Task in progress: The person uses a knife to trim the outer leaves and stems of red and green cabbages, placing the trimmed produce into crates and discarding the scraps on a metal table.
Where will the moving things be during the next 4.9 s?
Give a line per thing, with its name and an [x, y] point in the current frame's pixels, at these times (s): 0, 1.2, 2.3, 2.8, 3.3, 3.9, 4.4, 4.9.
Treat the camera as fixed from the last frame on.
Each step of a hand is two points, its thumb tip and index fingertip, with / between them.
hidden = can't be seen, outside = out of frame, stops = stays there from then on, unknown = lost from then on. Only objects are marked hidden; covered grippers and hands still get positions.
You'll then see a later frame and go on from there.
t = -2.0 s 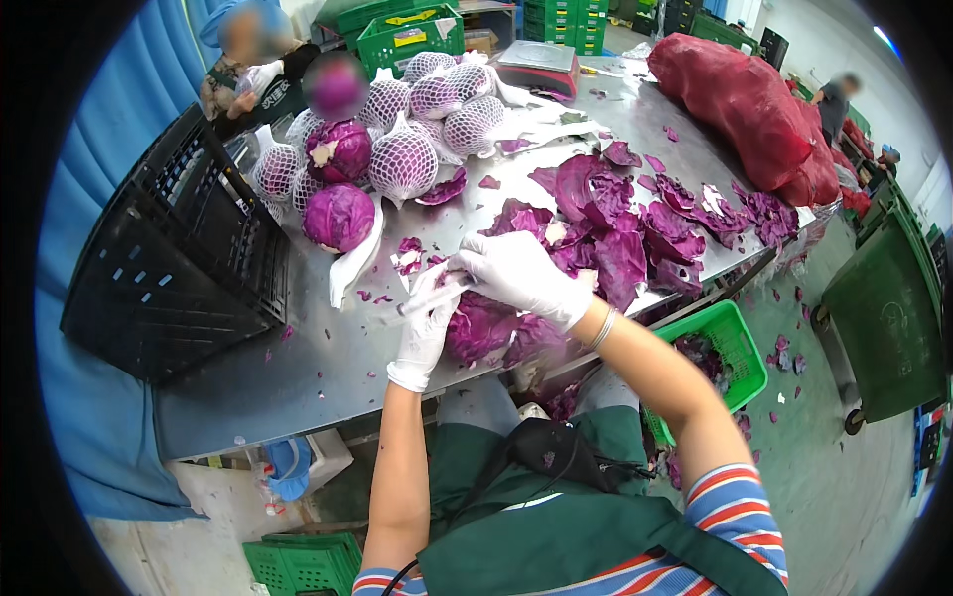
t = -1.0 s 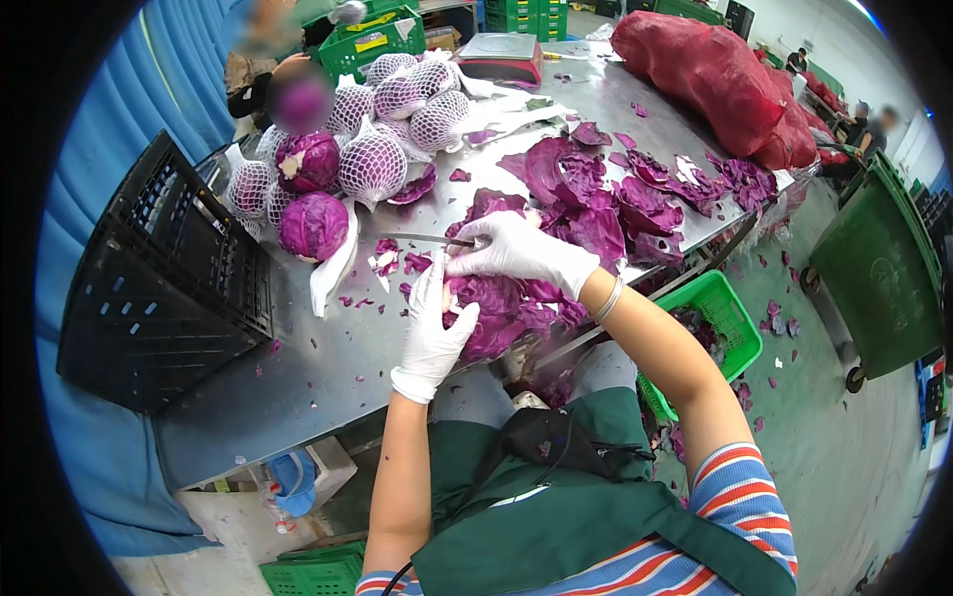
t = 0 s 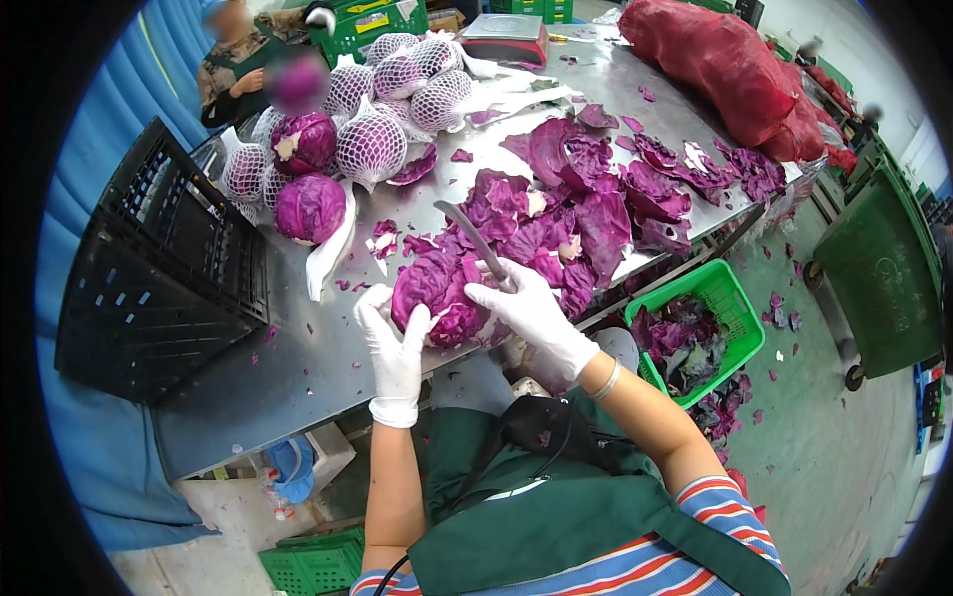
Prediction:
curved knife: [482, 249] [433, 244] [719, 247] [436, 259] [440, 270] [481, 261] [518, 284] [523, 291]
purple cabbage head: [439, 298] [432, 304] [418, 323] [417, 325] [414, 319] [406, 312] [418, 322] [431, 318]
left hand: [421, 310]/[388, 289] [426, 286]/[399, 252] [399, 318]/[379, 285] [412, 327]/[382, 290] [405, 313]/[386, 278] [341, 300]/[364, 264] [366, 367]/[362, 293] [388, 360]/[367, 286]
right hand: [470, 289]/[477, 275] [443, 285]/[441, 250] [671, 260]/[687, 244] [424, 315]/[442, 280] [424, 322]/[433, 265] [440, 308]/[448, 282] [470, 351]/[468, 312] [488, 347]/[487, 313]

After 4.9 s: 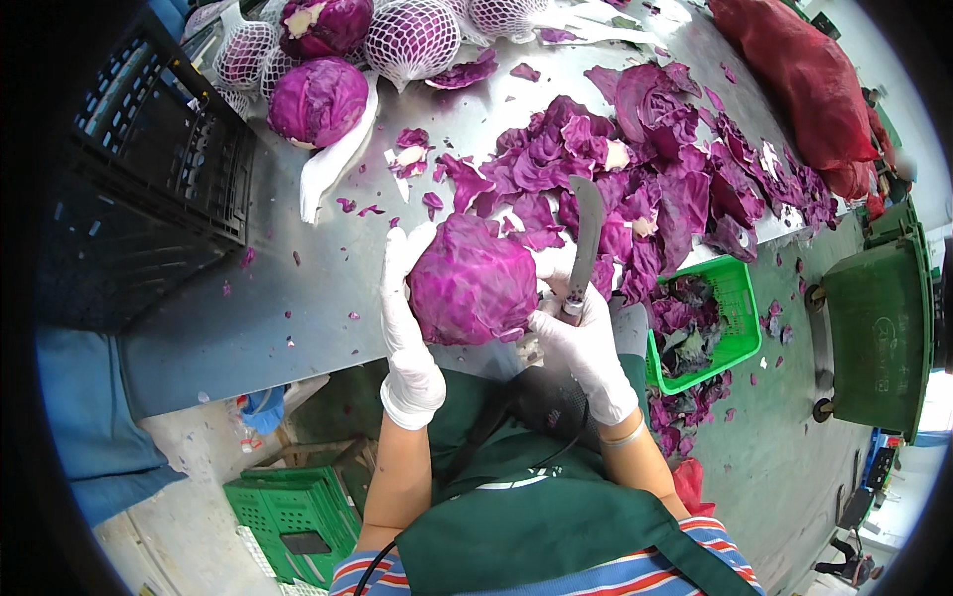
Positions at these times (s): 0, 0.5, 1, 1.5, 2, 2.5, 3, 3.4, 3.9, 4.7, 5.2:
curved knife: [584, 261] [450, 227] [486, 231] [465, 235] [365, 172] [484, 220] [648, 318] [621, 347] [610, 379] [486, 86] [542, 107]
purple cabbage head: [472, 280] [379, 282] [375, 282] [389, 266] [327, 195] [331, 175] [334, 168] [339, 170] [273, 178] [256, 168] [256, 168]
pile of loose purple cabbage leaves: [633, 179] [633, 179] [633, 179] [633, 179] [633, 179] [633, 179] [633, 179] [633, 179] [633, 179] [631, 165] [794, 195]
left hand: [421, 354]/[389, 222] [361, 302]/[321, 253] [340, 302]/[311, 256] [351, 288]/[316, 248] [253, 244]/[284, 201] [298, 250]/[295, 220] [369, 196]/[273, 172] [471, 237]/[484, 189] [330, 207]/[308, 162] [324, 299]/[319, 273] [373, 293]/[368, 274]
right hand: [528, 319]/[532, 276] [419, 293]/[411, 250] [453, 275]/[452, 248] [436, 266]/[432, 249] [337, 212]/[344, 211] [462, 249]/[453, 227] [626, 343]/[610, 324] [600, 374]/[588, 358] [580, 427]/[589, 386] [512, 116]/[524, 103] [784, 217]/[789, 221]

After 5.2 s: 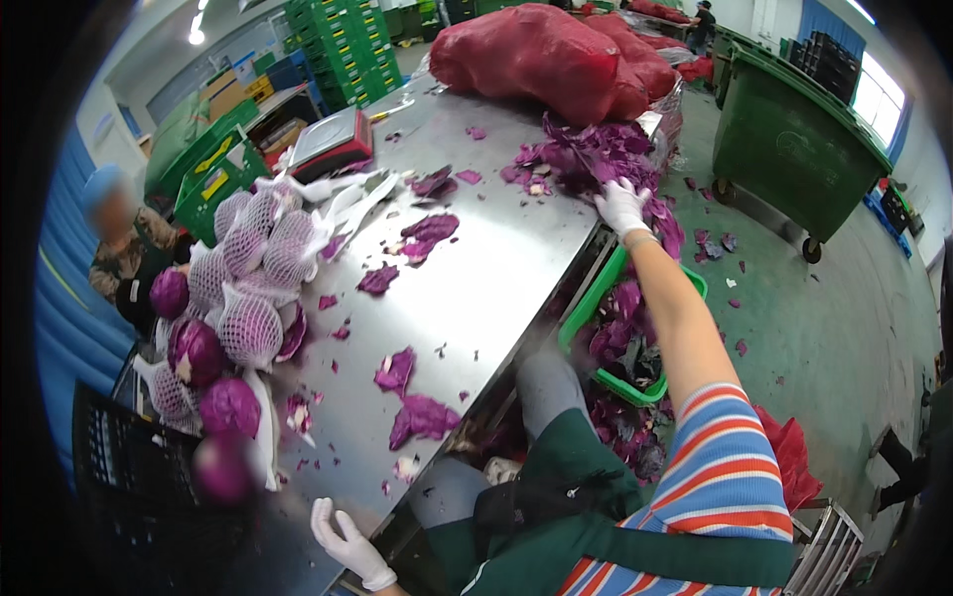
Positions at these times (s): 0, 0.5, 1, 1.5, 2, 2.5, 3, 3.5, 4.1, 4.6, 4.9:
curved knife: [346, 324] [389, 310] [435, 295] [353, 385] [358, 358] [358, 395] [341, 394] [338, 387] [485, 310] [626, 137] [596, 116]
red mesh sack of cabbages: [529, 60] [529, 60] [531, 55] [521, 73] [521, 73] [519, 80] [518, 113] [519, 132] [543, 141] [543, 141] [550, 136]
pile of loose purple cabbage leaves: [596, 164] [570, 194] [570, 194] [570, 194] [570, 194] [570, 194] hidden hidden hidden hidden hidden
left hand: [338, 515]/[328, 505] [555, 317]/[532, 287] [450, 294]/[453, 299] [376, 401]/[360, 407] [384, 386]/[370, 392] [384, 426]/[385, 429] [371, 426]/[381, 424] [370, 419]/[374, 406] [505, 377]/[490, 351] [547, 251]/[531, 196] [558, 237]/[544, 187]
right hand: [595, 196]/[604, 192] [620, 133]/[630, 140] [548, 86]/[578, 37] [589, 105]/[593, 107] [562, 119]/[563, 114] [521, 147]/[523, 146] [485, 238]/[483, 229] [464, 256]/[479, 249] [481, 376]/[480, 345] [642, 166]/[640, 174] [596, 153]/[603, 156]

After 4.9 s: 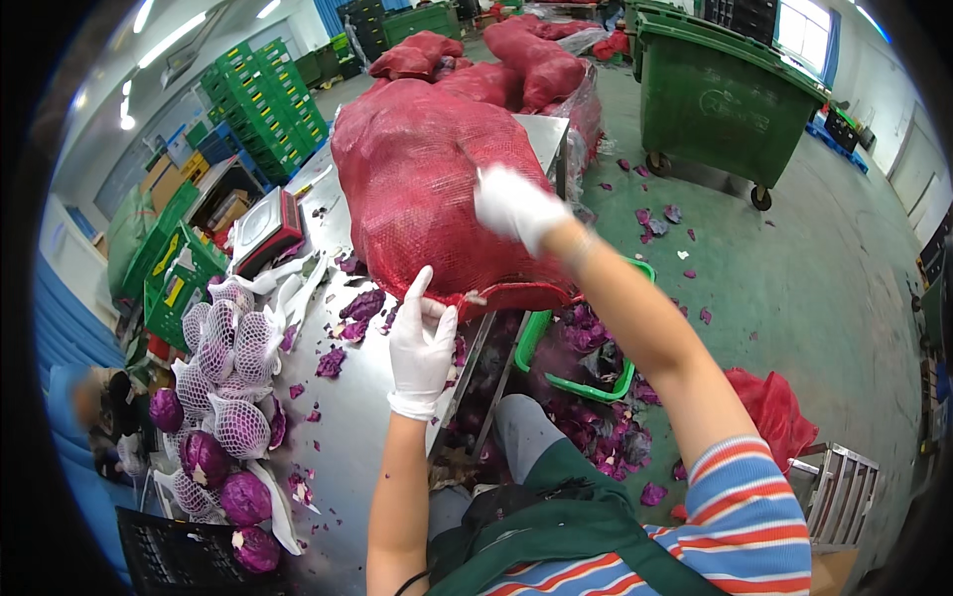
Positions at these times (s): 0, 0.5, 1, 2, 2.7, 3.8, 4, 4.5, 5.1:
curved knife: [476, 167] [502, 148] [520, 247] [524, 233] [506, 314] [470, 133] [504, 195] [462, 241] [456, 113]
red mesh sack of cabbages: [444, 194] [446, 197] [441, 200] [448, 198] [456, 204] [432, 206] [438, 210] [431, 211] [439, 202]
left hand: [452, 312]/[427, 272] [416, 251]/[405, 228] [416, 235]/[402, 212] [473, 222]/[466, 208] [467, 219]/[453, 220] [433, 226]/[424, 230] [437, 222]/[430, 227] [424, 222]/[418, 228] [418, 230]/[411, 235]
right hand: [483, 205]/[493, 203] [512, 174]/[522, 177] [533, 282]/[544, 270] [535, 266]/[546, 257] [516, 337]/[523, 323] [482, 165]/[493, 173] [511, 208]/[523, 222] [461, 256]/[475, 269] [452, 133]/[458, 144]

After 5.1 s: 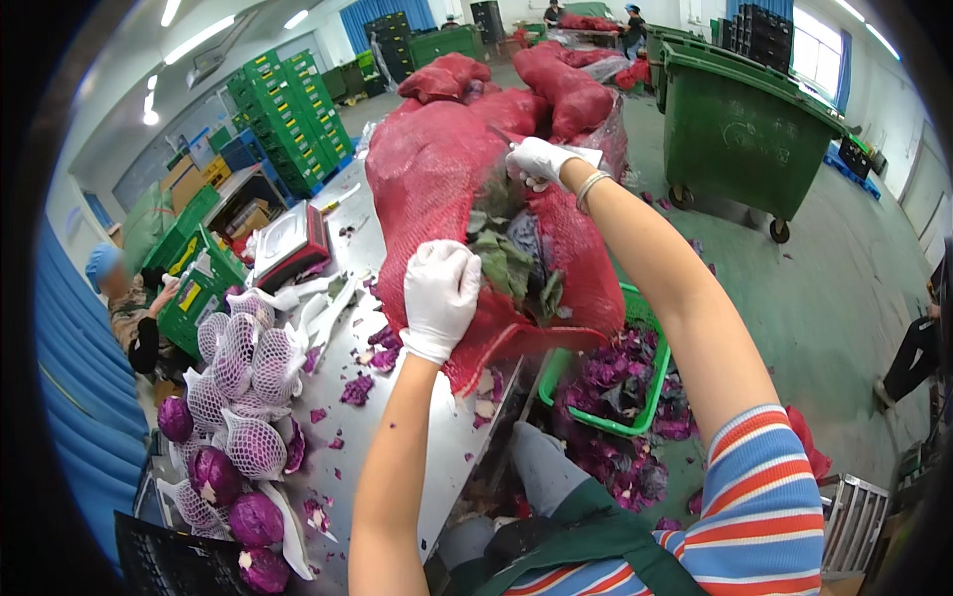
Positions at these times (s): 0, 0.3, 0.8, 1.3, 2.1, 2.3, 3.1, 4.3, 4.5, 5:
curved knife: [506, 140] [509, 147] [522, 137] [538, 210] hidden hidden [461, 242] [486, 124] [510, 101] [495, 123]
red mesh sack of cabbages: [484, 231] [488, 222] [482, 226] [466, 227] [474, 210] [483, 208] [490, 228] [439, 229] [430, 230] [427, 237]
left hand: [474, 262]/[465, 266] [473, 267]/[467, 272] [458, 271]/[451, 277] [446, 281]/[441, 290] [447, 288]/[440, 295] [428, 290]/[423, 299] [427, 288]/[419, 288] [430, 302]/[418, 307] [429, 304]/[416, 309] [427, 310]/[415, 315]
right hand: [502, 161]/[506, 173] [514, 172]/[524, 177] [525, 166]/[539, 174] [543, 215]/[564, 225] [492, 140]/[498, 148] [499, 161]/[512, 167] [437, 253]/[444, 263] [520, 111]/[511, 110] [535, 99]/[523, 96] [525, 110]/[513, 107]

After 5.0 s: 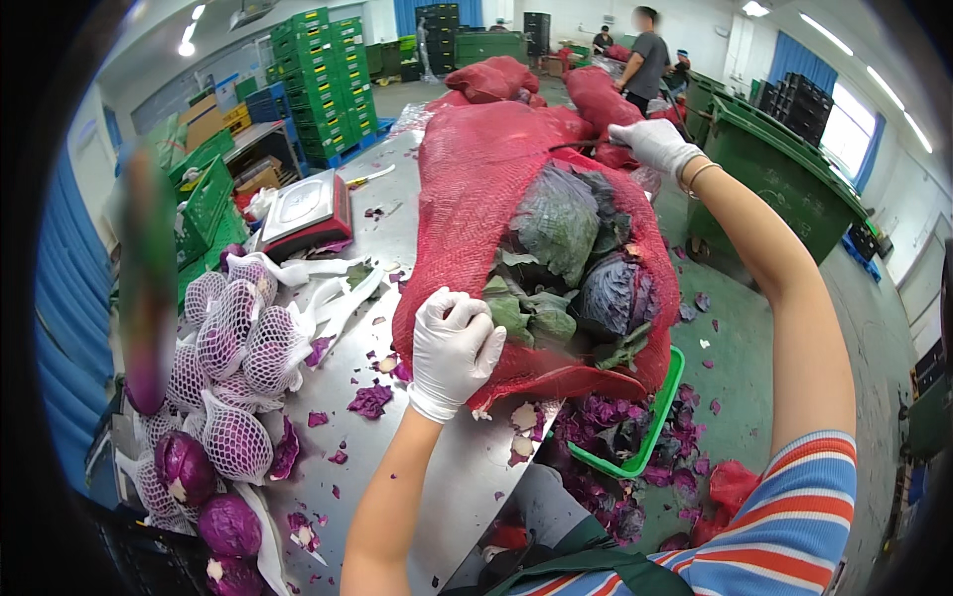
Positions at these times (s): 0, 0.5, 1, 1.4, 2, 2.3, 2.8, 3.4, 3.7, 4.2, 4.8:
curved knife: [591, 143] [614, 138] [602, 162] [471, 185] [358, 236] [386, 260] [405, 313] [419, 305] [426, 301] [438, 295] [468, 375]
red mesh sack of cabbages: [532, 253] [524, 249] [532, 251] [532, 256] [508, 247] [515, 256] [544, 281] stops
cabbage with gray-green outer leaves: [520, 316] [520, 316] [520, 316] [520, 316] [520, 316] [520, 316] [469, 387] [452, 418] [452, 418] [452, 418] [418, 439]
left hand: [503, 333]/[487, 335] [493, 352]/[475, 357] [486, 398]/[477, 394] [477, 382]/[465, 383] [452, 409]/[442, 404] [450, 411]/[442, 401] [471, 435]/[465, 425] [437, 468]/[445, 467] [467, 481]/[474, 479] [419, 425]/[415, 405] [357, 427]/[351, 403]
right hand: [626, 140]/[613, 133] [645, 161]/[637, 150] [632, 179]/[628, 169] [468, 233]/[484, 231] [404, 270]/[418, 264] [411, 284]/[434, 280] [434, 339]/[456, 326] [347, 284]/[374, 265] [338, 295]/[360, 268] [451, 340]/[474, 342] [460, 421]/[456, 411]

